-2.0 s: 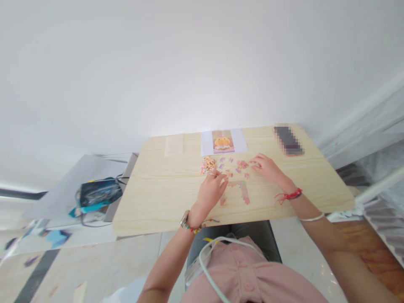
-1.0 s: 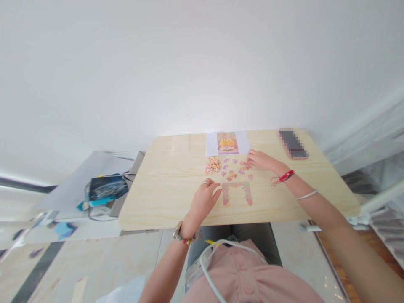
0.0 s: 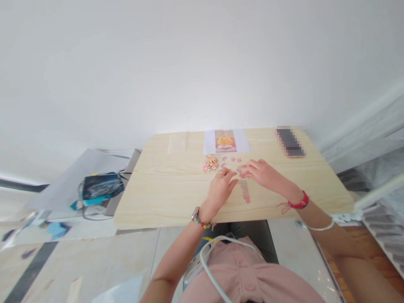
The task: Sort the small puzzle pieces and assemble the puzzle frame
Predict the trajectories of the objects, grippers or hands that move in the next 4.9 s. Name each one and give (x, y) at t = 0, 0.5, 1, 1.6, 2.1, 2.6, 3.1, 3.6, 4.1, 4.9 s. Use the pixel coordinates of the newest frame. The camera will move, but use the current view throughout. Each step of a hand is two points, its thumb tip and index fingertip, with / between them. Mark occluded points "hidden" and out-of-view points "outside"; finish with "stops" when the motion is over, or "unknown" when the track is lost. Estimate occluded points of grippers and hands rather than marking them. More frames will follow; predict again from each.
small pink puzzle piece: (243, 173) (239, 186) (231, 195) (228, 204) (225, 205) stops
orange and pink puzzle piece: (231, 173) (231, 173) (231, 173) (231, 173) (231, 173) (231, 173) (231, 173) (231, 173) (229, 175) (227, 198)
left hand: (236, 181)/(238, 175) (235, 190)/(236, 189) (227, 197)/(230, 195) (223, 205)/(225, 204) (222, 204)/(226, 205) (221, 210)/(222, 208) (230, 195)/(231, 193) (226, 175)/(228, 172) (221, 176)/(223, 175) (223, 200)/(226, 198)
right hand: (247, 174)/(247, 175) (244, 187)/(244, 189) (239, 195)/(234, 195) (234, 204)/(228, 203) (229, 210)/(228, 210) (227, 208)/(226, 209) (239, 194)/(234, 190) (252, 170)/(250, 169) (232, 173)/(237, 175) (229, 200)/(230, 200)

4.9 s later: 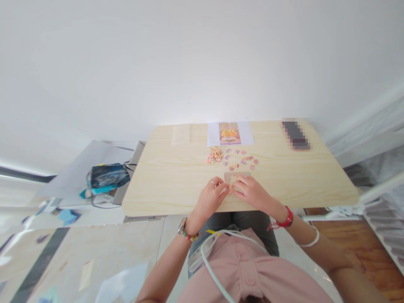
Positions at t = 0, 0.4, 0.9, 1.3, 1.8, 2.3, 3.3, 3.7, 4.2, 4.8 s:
left hand: (227, 191)/(229, 188) (226, 198)/(228, 192) (226, 195)/(228, 192) (225, 194)/(228, 192) (223, 180)/(226, 177) (225, 171)/(227, 166) (220, 170)/(224, 167) (222, 170)/(225, 167) (222, 170)/(224, 167) (230, 172)/(230, 163)
right hand: (233, 190)/(234, 191) (231, 196)/(232, 199) (231, 196)/(233, 199) (231, 197)/(231, 200) (245, 171)/(243, 173) (238, 166)/(238, 167) (247, 160)/(245, 162) (252, 158)/(250, 158) (251, 158)/(249, 159) (240, 166)/(241, 165)

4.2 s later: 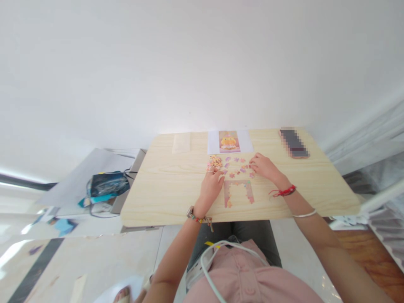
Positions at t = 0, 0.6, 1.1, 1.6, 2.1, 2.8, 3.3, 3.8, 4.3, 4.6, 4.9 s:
pink and yellow puzzle piece: (243, 170) (241, 171) (241, 187) (245, 195) (250, 200) stops
left hand: (222, 178)/(224, 175) (230, 180)/(230, 171) (237, 191)/(238, 187) (243, 198)/(243, 195) (248, 203)/(248, 201) (248, 205)/(247, 205) (248, 205)/(248, 204) (248, 204)/(248, 206) (249, 204)/(247, 206) (245, 204)/(246, 201) (240, 203)/(243, 198)
right hand: (251, 166)/(249, 167) (240, 174)/(240, 173) (243, 189)/(243, 189) (248, 197)/(248, 197) (255, 203)/(254, 202) (256, 206)/(254, 205) (255, 204)/(255, 205) (255, 204)/(254, 205) (255, 205)/(253, 205) (256, 205)/(253, 203) (256, 205)/(251, 200)

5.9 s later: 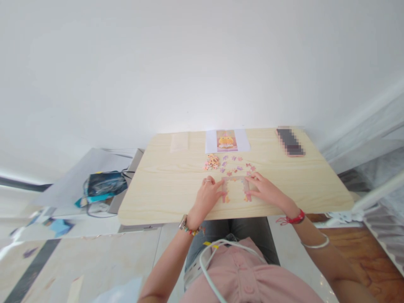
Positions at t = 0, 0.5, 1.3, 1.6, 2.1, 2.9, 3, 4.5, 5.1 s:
pink and orange puzzle piece: (229, 173) (229, 173) (229, 171) (229, 170) (227, 173) (225, 203) stops
left hand: (223, 193)/(224, 181) (222, 191)/(224, 180) (217, 191)/(217, 180) (217, 189)/(218, 179) (218, 189)/(220, 181) (224, 204)/(225, 204) (224, 205)/(225, 203) (217, 191)/(219, 191) (215, 189)/(218, 188)
right hand: (248, 192)/(243, 180) (249, 188)/(244, 177) (228, 169)/(231, 174) (231, 169)/(230, 171) (229, 176)/(230, 175) (228, 205)/(229, 203) (228, 205)/(229, 203) (255, 166)/(253, 166) (256, 170)/(255, 170)

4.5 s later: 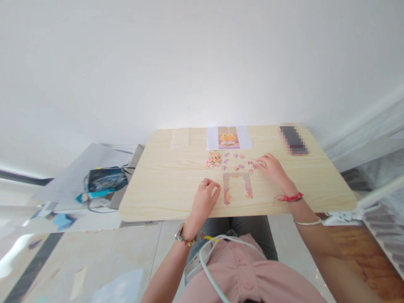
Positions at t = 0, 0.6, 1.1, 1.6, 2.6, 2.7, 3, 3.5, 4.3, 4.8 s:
small pink puzzle piece: (255, 166) (254, 166) (257, 172) (260, 173) (249, 194) (249, 195) (249, 199) stops
left hand: (218, 189)/(220, 189) (216, 186)/(218, 185) (220, 186)/(222, 186) (227, 186)/(229, 184) (244, 200)/(246, 195) (245, 199)/(245, 195) (244, 201)/(245, 199) (245, 202)/(245, 201) (227, 192)/(227, 187) (220, 191)/(221, 183)
right hand: (256, 163)/(255, 163) (257, 168)/(256, 168) (261, 174)/(261, 177) (261, 176)/(262, 179) (252, 196)/(252, 195) (251, 197)/(252, 197) (251, 200)/(251, 198) (251, 199)/(252, 198) (250, 202)/(249, 200) (255, 197)/(249, 189)

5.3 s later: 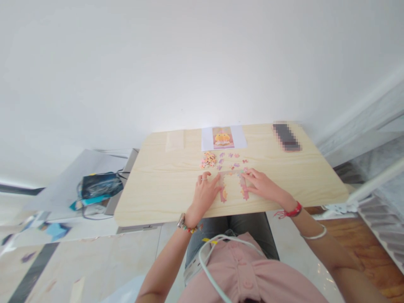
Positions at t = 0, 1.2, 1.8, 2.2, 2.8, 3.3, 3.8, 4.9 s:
dark pink puzzle piece: (244, 161) (244, 161) (245, 161) (229, 197) (224, 201) (228, 201) (233, 187) (243, 193)
left hand: (220, 187)/(221, 175) (210, 185)/(209, 175) (212, 187)/(211, 176) (216, 199)/(218, 192) (220, 203)/(223, 202) (224, 204)/(226, 202) (230, 192)/(228, 189) (237, 194)/(238, 190)
right hand: (245, 188)/(240, 176) (248, 162)/(247, 163) (248, 162)/(247, 163) (232, 199)/(233, 198) (226, 202)/(226, 200) (229, 203)/(230, 203) (236, 187)/(235, 190) (247, 193)/(242, 190)

